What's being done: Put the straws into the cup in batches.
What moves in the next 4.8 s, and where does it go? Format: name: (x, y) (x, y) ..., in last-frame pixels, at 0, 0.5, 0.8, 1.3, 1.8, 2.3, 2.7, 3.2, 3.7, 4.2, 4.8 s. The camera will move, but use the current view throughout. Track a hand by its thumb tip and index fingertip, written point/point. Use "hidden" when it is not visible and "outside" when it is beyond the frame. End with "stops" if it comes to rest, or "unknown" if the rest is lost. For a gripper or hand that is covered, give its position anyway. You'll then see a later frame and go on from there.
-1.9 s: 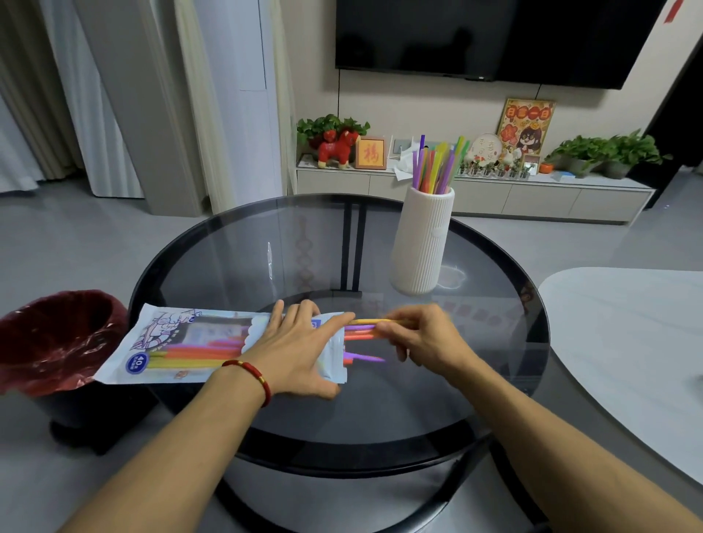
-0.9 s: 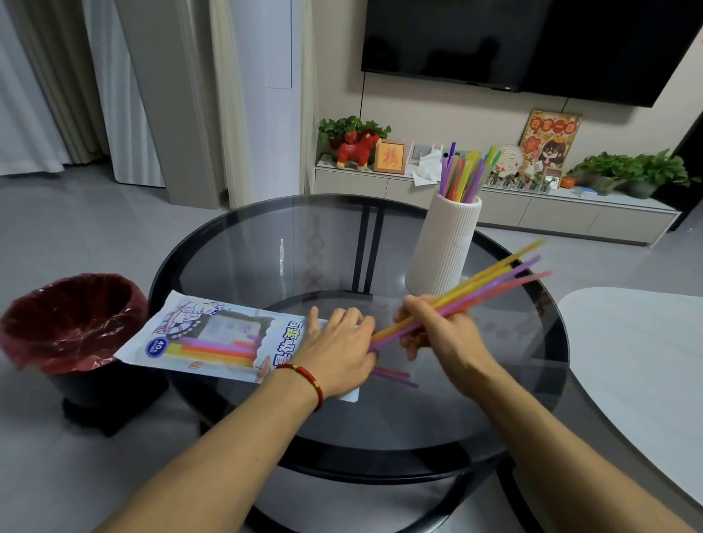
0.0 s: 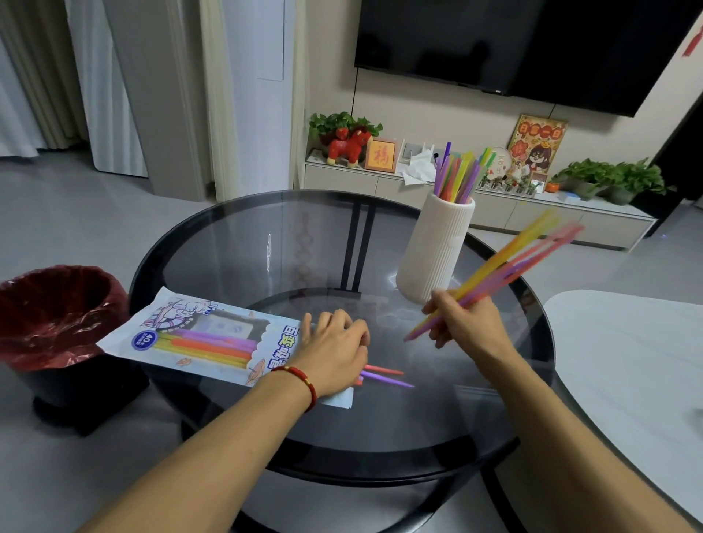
plastic straw package: (231, 344) (234, 339) (234, 339) (233, 338) (233, 338) (240, 340) (243, 345) (259, 321) (239, 293) (230, 328) (218, 331)
bunch of yellow, purple and orange straws: (492, 278) (588, 140) (515, 118) (491, 134) hidden hidden hidden hidden hidden hidden hidden
bunch of red and purple straws: hidden hidden hidden hidden hidden hidden hidden (252, 314) (294, 322) (388, 321) (438, 297)
left hand: (362, 344)/(363, 343) (378, 320)/(367, 306) (383, 321)/(368, 304) (383, 323)/(367, 303) (383, 321)/(367, 300) (378, 365)/(370, 306) (337, 382)/(346, 305) (321, 364)/(374, 299) (295, 340)/(363, 279) (332, 373)/(329, 289) (361, 326)/(357, 332)
right hand: (438, 294)/(429, 313) (505, 159)/(490, 171) (455, 180)/(460, 186) (471, 125)/(539, 54) (460, 148)/(460, 126) (463, 190)/(456, 176) (391, 332)/(388, 353) (369, 349)/(365, 362) (370, 344)/(363, 351) (442, 307)/(438, 309) (477, 277)/(457, 267)

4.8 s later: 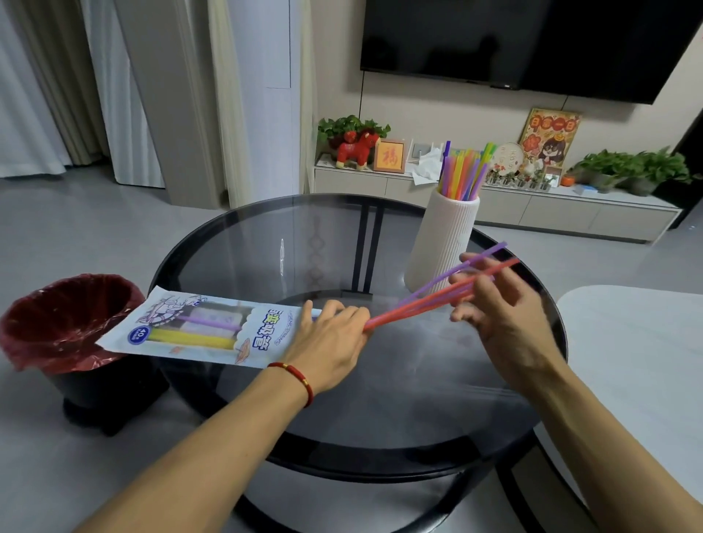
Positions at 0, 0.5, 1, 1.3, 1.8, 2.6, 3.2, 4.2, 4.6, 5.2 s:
plastic straw package: (228, 332) (233, 335) (237, 335) (232, 336) (233, 334) (250, 338) stops
bunch of red and purple straws: (439, 295) (474, 279) (474, 268) (455, 275) (469, 275) (569, 133) (512, 124) (469, 151) (462, 151) hidden
left hand: (367, 325)/(363, 331) (368, 349)/(359, 313) (373, 353)/(369, 319) (371, 349)/(368, 316) (372, 350)/(367, 316) (387, 338)/(379, 307) (384, 333)/(375, 302) (387, 332)/(377, 299) (384, 331)/(375, 296) (387, 346)/(369, 298)
right hand: (476, 272)/(459, 264) (436, 274)/(429, 298) (437, 274)/(442, 298) (427, 282)/(431, 308) (417, 296)/(422, 319) (505, 143)/(493, 158) (473, 143)/(476, 169) (467, 139)/(479, 97) (460, 151)/(466, 116) (465, 128)/(458, 123)

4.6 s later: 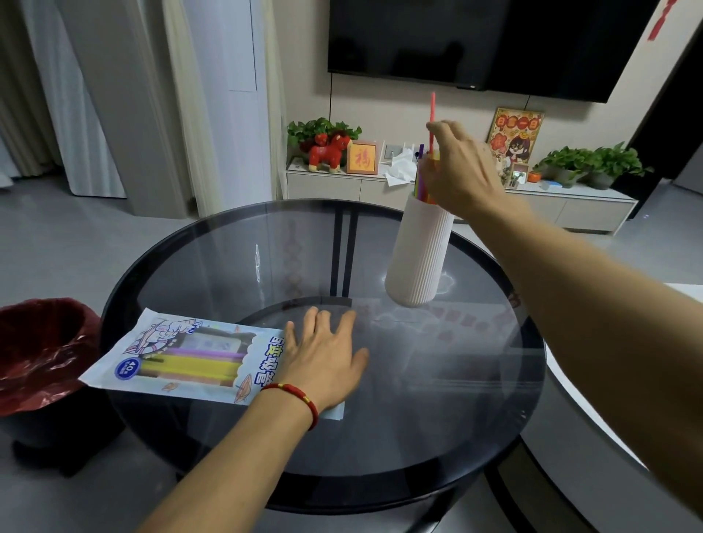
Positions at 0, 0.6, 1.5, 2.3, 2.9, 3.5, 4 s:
plastic straw package: (215, 362) (216, 362) (219, 242) (236, 345) (274, 239) (238, 256) (238, 345)
bunch of mostly yellow straws: (197, 365) (197, 365) (217, 269) (361, 334) (315, 307) (310, 300) (404, 330)
left hand: (362, 345)/(351, 308) (365, 362)/(344, 311) (317, 323)/(370, 282) (304, 384)/(350, 301) (339, 308)/(421, 289) (301, 316)/(380, 283) (353, 383)/(342, 296)
right hand: (429, 154)/(433, 118) (433, 130)/(426, 126) (351, 333)/(329, 353) (416, 328)/(419, 331) (390, 331)/(368, 337) (370, 323)/(361, 325) (448, 315)/(447, 314)

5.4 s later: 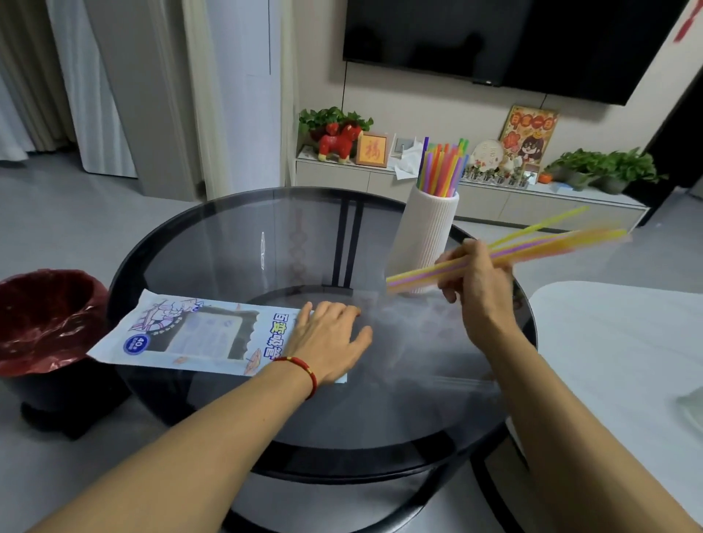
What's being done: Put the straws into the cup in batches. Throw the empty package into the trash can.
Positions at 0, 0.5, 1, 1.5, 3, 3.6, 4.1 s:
plastic straw package: (222, 336) (218, 337) (219, 336) (218, 337) (223, 334) (228, 335) (73, 325)
bunch of mostly yellow straws: (500, 255) (549, 124) (510, 101) (460, 116) hidden hidden hidden
left hand: (366, 326)/(359, 312) (361, 324)/(355, 313) (361, 324)/(355, 314) (361, 323)/(355, 312) (361, 323)/(355, 311) (281, 335)/(284, 304) (27, 326)/outside
right hand: (461, 248)/(439, 266) (503, 137)/(477, 155) (477, 134)/(458, 156) (436, 144)/(441, 141) (433, 155)/(438, 131) (322, 315)/(340, 309) (167, 302)/(165, 306)

